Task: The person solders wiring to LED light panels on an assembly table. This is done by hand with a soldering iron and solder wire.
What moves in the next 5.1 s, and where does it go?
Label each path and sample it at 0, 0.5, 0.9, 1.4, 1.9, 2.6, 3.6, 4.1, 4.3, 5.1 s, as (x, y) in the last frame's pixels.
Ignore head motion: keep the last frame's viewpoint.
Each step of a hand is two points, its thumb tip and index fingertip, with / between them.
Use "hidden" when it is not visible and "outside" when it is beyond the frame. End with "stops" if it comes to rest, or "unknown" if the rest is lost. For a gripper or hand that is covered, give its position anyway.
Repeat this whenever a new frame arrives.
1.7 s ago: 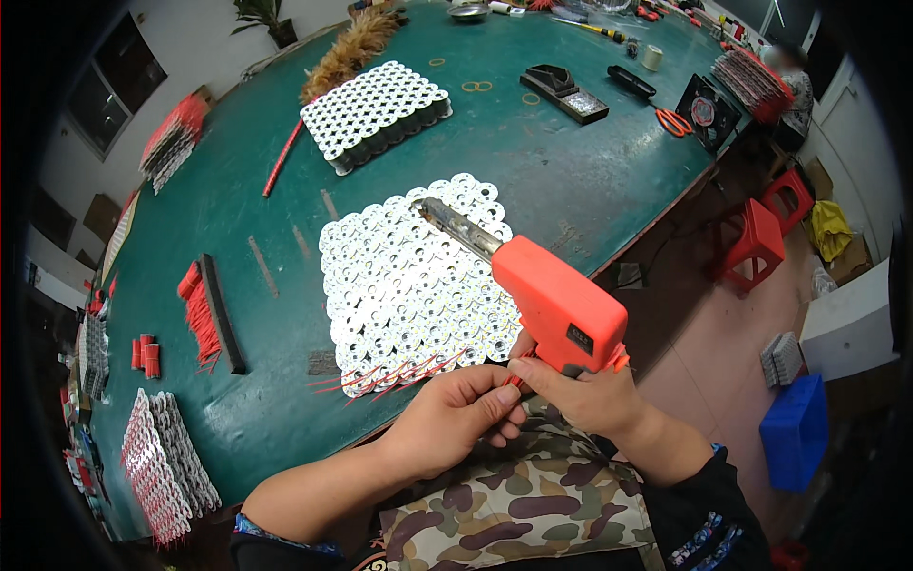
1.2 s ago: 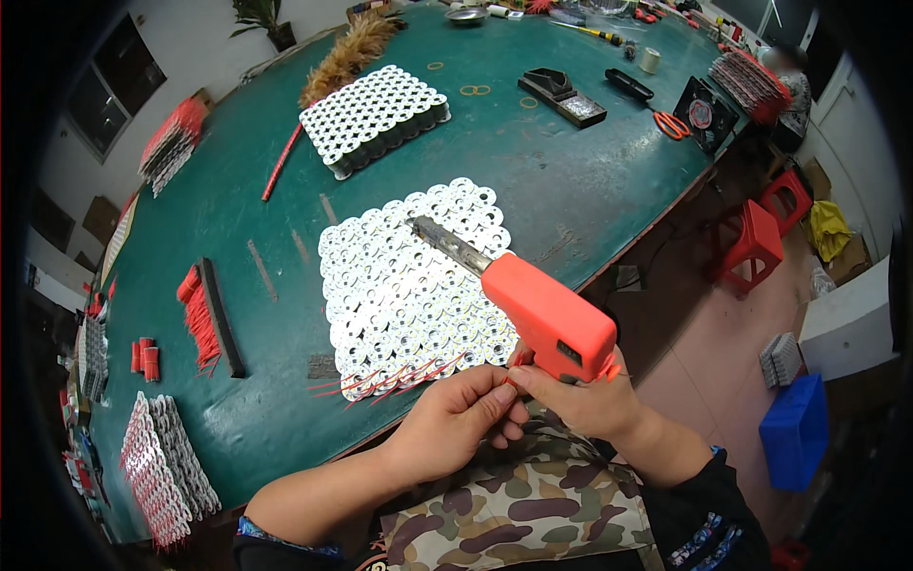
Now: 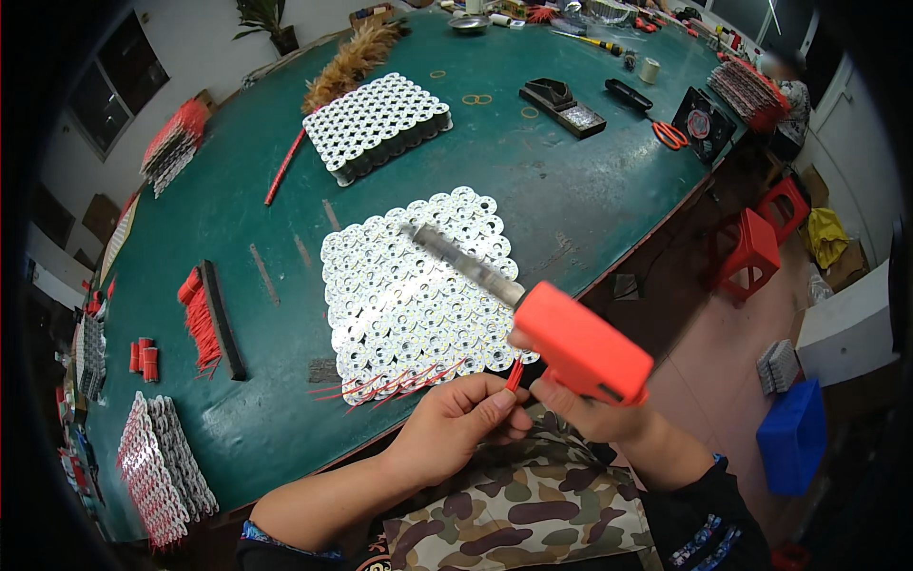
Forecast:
orange-red soldering gun: (566, 333) (547, 338) (567, 355) (559, 385) (646, 349) (599, 429) (610, 426) (621, 420) (610, 420) (621, 422)
small bunch of red wires: (514, 378) (527, 386) (521, 407) (518, 408) (455, 379) (472, 379) (474, 377) (492, 364) stops
left hand: (505, 394)/(526, 400) (518, 408)/(532, 410) (516, 416)/(528, 417) (510, 420)/(520, 421) (427, 391)/(442, 370) (450, 398)/(459, 378) (453, 398)/(458, 381) (466, 382)/(482, 363) stops
right hand: (531, 383)/(533, 330) (527, 401)/(529, 339) (527, 409)/(531, 364) (533, 429)/(527, 384) (618, 414)/(612, 348) (591, 465)/(595, 415) (598, 465)/(604, 416) (606, 459)/(610, 418) (599, 455)/(610, 404) (606, 457)/(616, 407)

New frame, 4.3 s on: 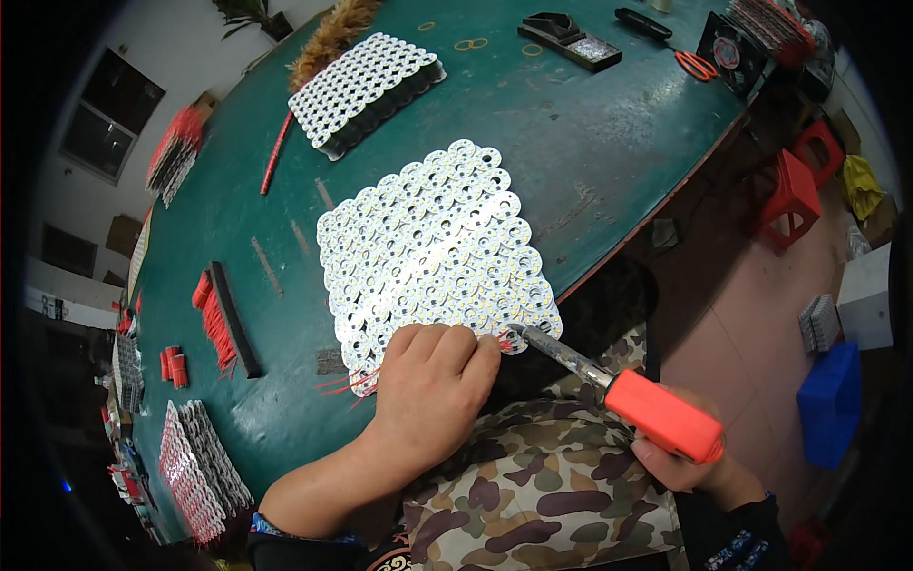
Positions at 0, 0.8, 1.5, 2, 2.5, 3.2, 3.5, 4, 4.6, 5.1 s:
orange-red soldering gun: (643, 405) (656, 407) (655, 415) (658, 415) (650, 418) (661, 412) (650, 414) (667, 404) (677, 403) (666, 401)
small bunch of red wires: (504, 344) (504, 343) (515, 349) (519, 353) (520, 353) (521, 354) (520, 351) (519, 350) (515, 352) (533, 334)
left hand: (481, 370)/(490, 347) (477, 369)/(490, 346) (492, 369)/(506, 348) (494, 373)/(509, 351) (496, 372)/(511, 353) (501, 369)/(505, 355) (495, 372)/(510, 353) (491, 371)/(509, 351) (492, 368)/(502, 347) (504, 354)/(524, 337)
right hand: (631, 443)/(644, 390) (638, 445)/(650, 392) (638, 454)/(650, 403) (641, 452)/(656, 402) (638, 454)/(650, 404) (644, 455)/(657, 399) (638, 453)/(651, 399) (651, 455)/(659, 397) (659, 451)/(674, 395) (650, 442)/(667, 383)

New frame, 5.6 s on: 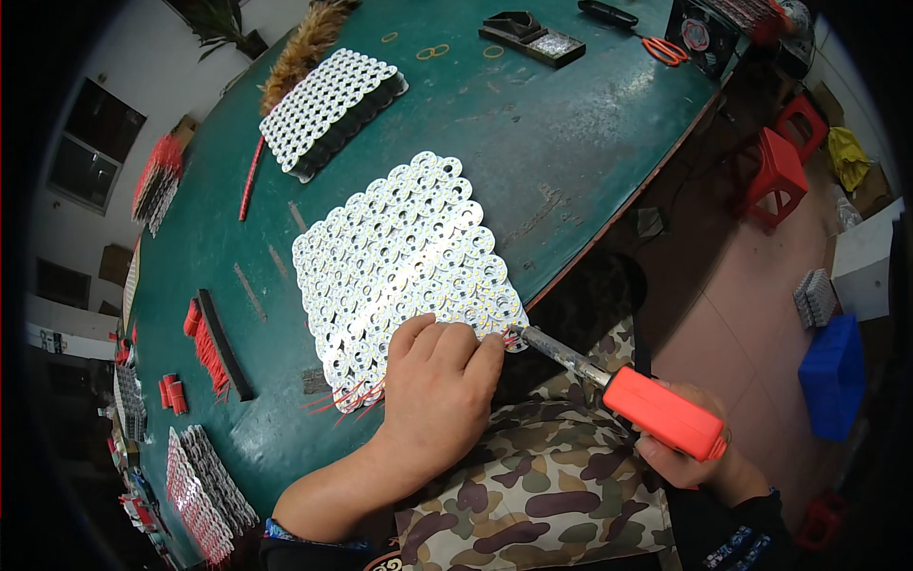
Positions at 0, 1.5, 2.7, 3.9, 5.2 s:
orange-red soldering gun: (645, 404) (661, 401) (661, 412) (654, 415) (509, 380)
small bunch of red wires: (509, 340) hidden (516, 346) (517, 345) (332, 370)
right hand: (635, 439)/(646, 384) (646, 442)/(655, 385) (662, 438)/(655, 419) (644, 456)/(660, 397) (507, 437)/(491, 404)

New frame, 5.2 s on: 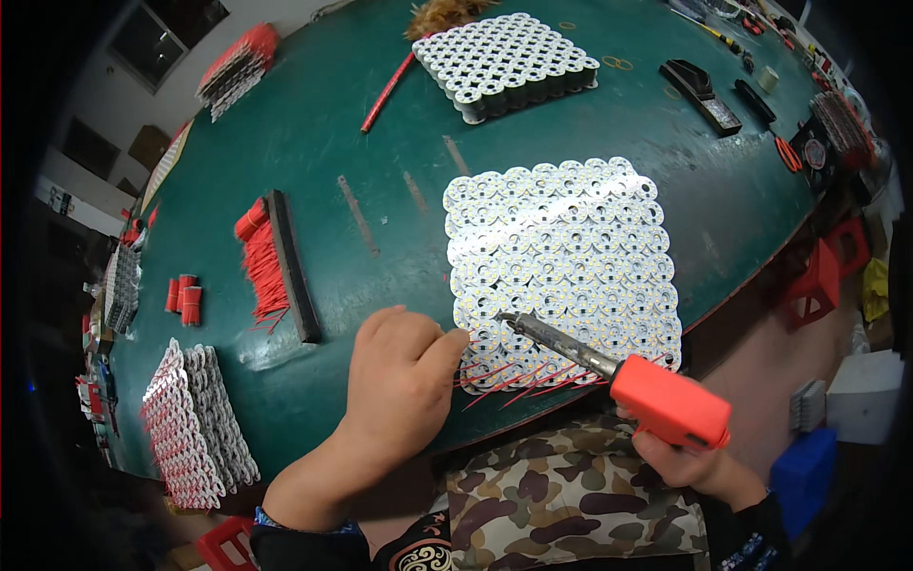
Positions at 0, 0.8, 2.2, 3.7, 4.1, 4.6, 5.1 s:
orange-red soldering gun: (652, 393) (634, 406) (643, 404) (642, 412) (661, 368) (667, 362) (660, 370)
left hand: (447, 351)/(461, 338) (459, 358)/(474, 340) (455, 358)/(473, 338) (468, 364)/(481, 347) (418, 375)/(429, 360) (271, 329)/(243, 302) (279, 307)/(264, 289)
right hand: (632, 445)/(629, 412) (616, 446)/(622, 403) (623, 448)/(643, 396) (624, 456)/(640, 401) (644, 409)/(636, 386) (651, 409)/(646, 378) (644, 417)/(641, 386)

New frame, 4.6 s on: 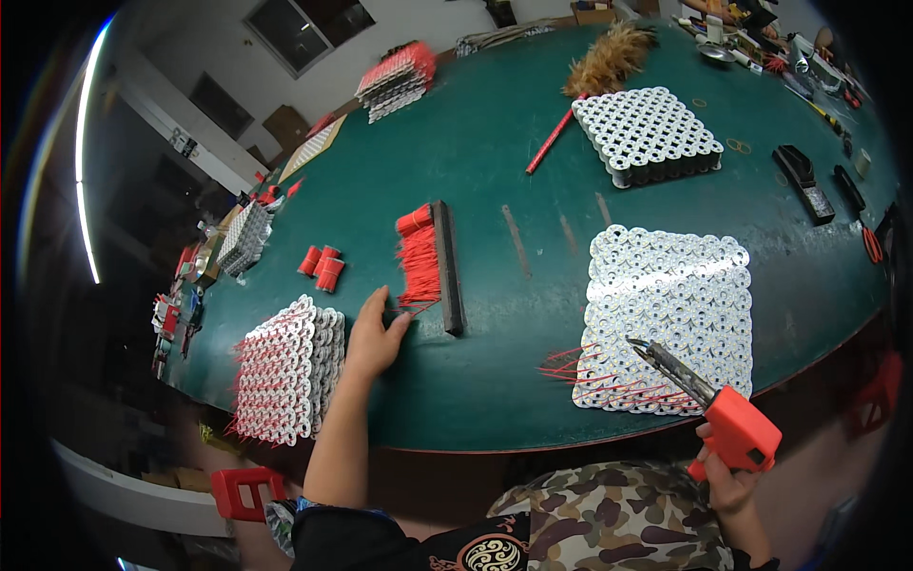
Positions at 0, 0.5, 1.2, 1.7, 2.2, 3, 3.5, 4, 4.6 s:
orange-red soldering gun: (733, 420) (726, 426) (724, 427) (723, 433) (727, 436) (736, 434) (740, 434) (745, 433) (746, 441)
left hand: (404, 317)/(384, 288) (420, 301)/(410, 282) (404, 285)/(400, 260) (417, 300)/(417, 285) (409, 298)/(414, 291) (402, 297)/(405, 292) (394, 296)/(396, 291) (409, 302)/(414, 298) (467, 300)/(467, 298)
right hand: (710, 460)/(713, 430) (702, 465)/(708, 437) (704, 466)/(711, 434) (704, 469)/(712, 438) (706, 469)/(712, 439) (714, 470)/(721, 441) (717, 471)/(725, 442) (724, 468)/(734, 438) (723, 473)/(731, 446)

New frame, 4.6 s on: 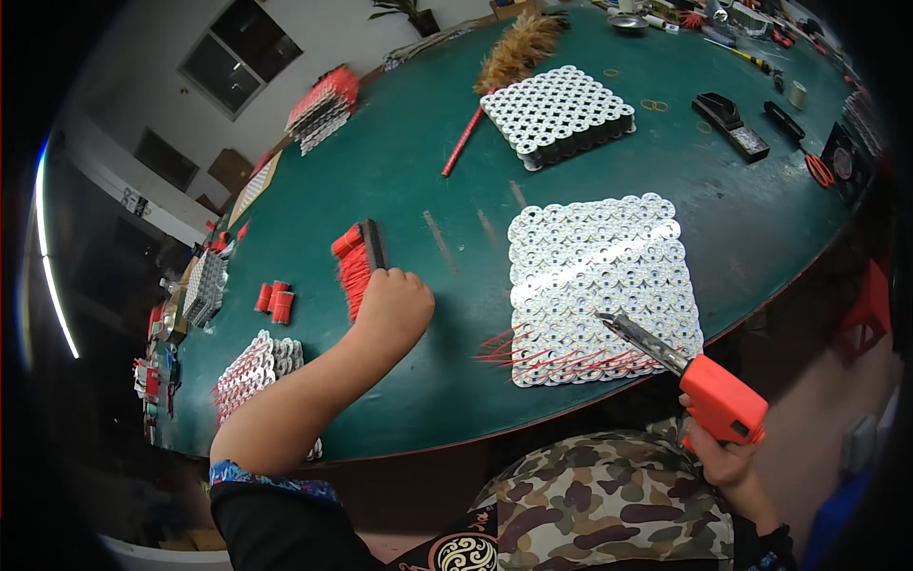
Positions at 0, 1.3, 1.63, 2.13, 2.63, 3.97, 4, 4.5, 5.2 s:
orange-red soldering gun: (712, 390) (662, 390) (670, 386) (657, 394) (657, 396) (669, 405) (669, 405) (667, 403) (664, 400)
left hand: (407, 305)/(407, 303) (526, 347)/(539, 332) (523, 343)/(537, 328) (527, 349)/(541, 334) (525, 348)/(541, 332) (535, 354)/(547, 339) stops
right hand: (695, 427)/(696, 398) (651, 430)/(658, 388) (654, 431)/(668, 380) (644, 433)/(663, 384) (647, 434)/(665, 383) (654, 449)/(674, 393) (654, 449)/(674, 393) (656, 444)/(672, 386) (654, 444)/(666, 387)

